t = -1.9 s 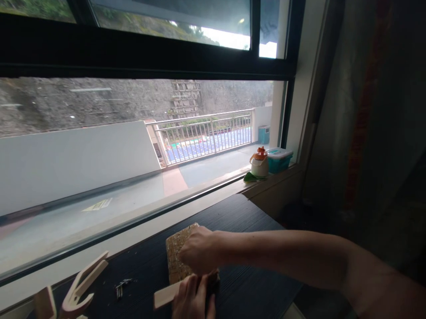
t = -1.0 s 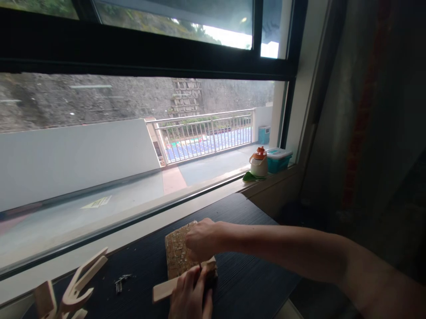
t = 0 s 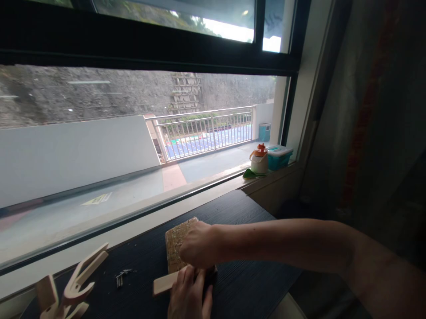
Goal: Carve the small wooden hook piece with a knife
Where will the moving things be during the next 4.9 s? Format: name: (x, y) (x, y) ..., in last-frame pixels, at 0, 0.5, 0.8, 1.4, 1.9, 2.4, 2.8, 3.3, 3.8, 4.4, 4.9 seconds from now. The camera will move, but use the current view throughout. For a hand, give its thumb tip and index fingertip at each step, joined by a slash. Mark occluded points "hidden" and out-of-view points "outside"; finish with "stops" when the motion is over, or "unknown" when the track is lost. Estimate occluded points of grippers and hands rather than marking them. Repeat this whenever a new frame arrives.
rough brown wooden block: (181, 248) (181, 248) (181, 248) (181, 248) (181, 248) (181, 248) (205, 237) (190, 221) (185, 220) (187, 221) (187, 223)
small light wooden hook: (167, 282) (168, 283) (167, 284) (181, 281) (181, 281) (181, 281) (198, 251) (190, 246) (191, 234) (185, 243) (183, 246)
black-handled screwdriver-like tool: hidden hidden hidden (200, 266) (198, 269) (202, 262) (203, 253) (205, 245) (198, 241) (200, 243) (197, 247)
left hand: (203, 286)/(205, 267) (202, 285)/(206, 265) (203, 287)/(206, 271) outside outside (184, 291)/(176, 281) (193, 258)/(184, 250) (178, 239)/(164, 228) (185, 236)/(175, 235) (186, 253)/(181, 235) (187, 249)/(180, 235)
right hand: (197, 260)/(198, 263) (200, 257)/(201, 255) (190, 266)/(192, 271) (202, 260)/(200, 258) (203, 257)/(201, 262) (206, 255)/(205, 259) (216, 245)/(215, 248) (204, 245)/(198, 245) (199, 242)/(198, 245) (199, 243)/(194, 245) (198, 247)/(197, 252)

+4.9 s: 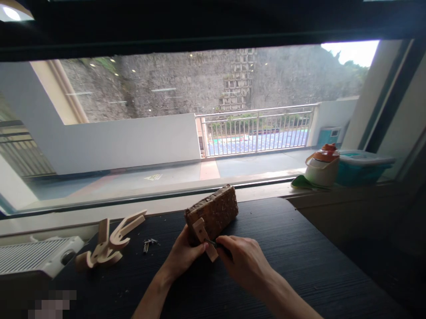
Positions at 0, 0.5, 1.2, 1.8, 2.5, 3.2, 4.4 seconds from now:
small light wooden hook: (204, 238) (205, 232) (206, 230) (197, 224) (200, 227) (200, 227) (204, 231)
black-handled screwdriver-like tool: (220, 246) (211, 243) (211, 242) (227, 235) (224, 243) (218, 244) (210, 241)
left hand: (209, 243)/(204, 224) (207, 240)/(202, 224) (207, 238)/(200, 226) (205, 233)/(195, 223) (207, 237)/(196, 225) stops
right hand: (221, 247)/(218, 251) (219, 251)/(214, 255) (218, 248)/(212, 247) (228, 243)/(219, 234) (227, 245)/(219, 239) (222, 248)/(214, 246) (219, 256)/(209, 240)

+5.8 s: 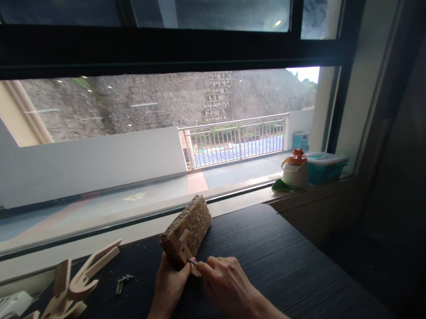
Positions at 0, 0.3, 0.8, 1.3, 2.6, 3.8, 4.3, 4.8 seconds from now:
black-handled screwdriver-like tool: (196, 264) (202, 264) (193, 266) (191, 265) (199, 272) (200, 270) stops
right hand: (205, 274)/(198, 272) (202, 271)/(198, 267) (202, 278)/(193, 269) (205, 281)/(191, 266) (204, 276)/(201, 275) (199, 274)/(194, 271) (200, 276)/(192, 272) (204, 272)/(202, 265)

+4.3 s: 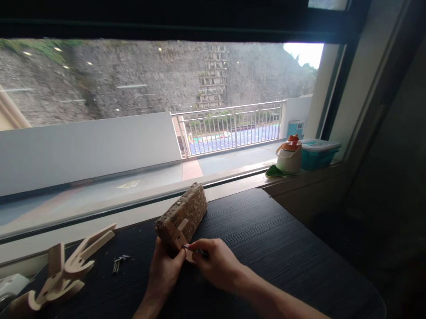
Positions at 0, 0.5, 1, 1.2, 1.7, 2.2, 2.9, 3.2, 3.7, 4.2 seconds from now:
small light wooden hook: (182, 240) (179, 238) (174, 235) (177, 239) (176, 239) (179, 239) (181, 238) (182, 238) (181, 238) (185, 242)
right hand: (194, 255)/(186, 251) (198, 251)/(195, 245) (195, 255)/(187, 253) (196, 251)/(189, 249) (196, 257)/(185, 248) (193, 255)/(188, 251) (195, 255)/(188, 251) (195, 255)/(187, 251) (196, 257)/(190, 255) (195, 250)/(195, 251)

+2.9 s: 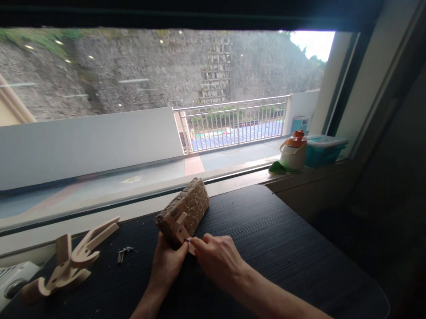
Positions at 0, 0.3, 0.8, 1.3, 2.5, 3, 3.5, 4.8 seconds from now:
rough brown wooden block: (184, 211) (185, 211) (184, 211) (187, 212) (173, 205) (174, 209) hidden hidden
small light wooden hook: (183, 231) (184, 231) (183, 232) (187, 235) (170, 230) (169, 235) hidden hidden
black-handled screwdriver-like tool: (190, 241) (190, 241) (190, 241) (202, 244) (186, 238) (188, 242) (194, 242) (115, 237)
left hand: (186, 237)/(175, 230) (186, 239)/(176, 231) (187, 239)/(176, 230) (189, 240)/(179, 229) (179, 227)/(168, 223) (180, 230)/(176, 229) unknown
right hand: (197, 249)/(190, 244) (197, 248)/(189, 244) (198, 250)/(192, 248) (197, 244)/(197, 244) (195, 249)/(189, 246) (195, 254)/(190, 246) (192, 245)/(186, 243) (151, 244)/(134, 229)

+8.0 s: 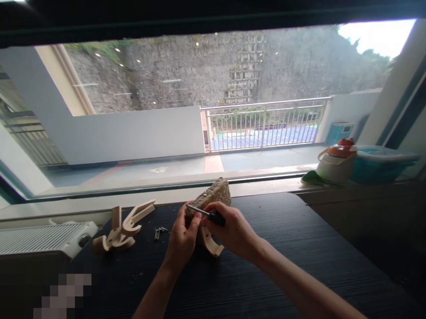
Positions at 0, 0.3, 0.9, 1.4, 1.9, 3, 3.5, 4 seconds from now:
rough brown wooden block: (211, 203) (211, 202) (202, 206) (209, 205) (209, 205) (207, 199) (210, 205) (206, 206)
small light wooden hook: (210, 242) (211, 241) (193, 218) (198, 217) (204, 223) (206, 225) (210, 230) (210, 236)
black-handled screwdriver-like tool: (209, 214) (207, 217) (231, 214) (222, 236) (218, 236) (222, 235) (215, 237) (222, 239)
left hand: (199, 213)/(194, 201) (198, 215)/(194, 201) (197, 218)/(193, 211) (204, 218)/(199, 212) (206, 215)/(200, 211) (208, 216)/(198, 210) (211, 218)/(200, 212) (209, 218)/(201, 211)
right hand: (206, 222)/(204, 216) (205, 223)/(204, 217) (233, 220)/(227, 204) (226, 241)/(219, 237) (227, 244)/(220, 242) (221, 241)/(212, 236) (225, 248)/(214, 241) (229, 245)/(219, 230)

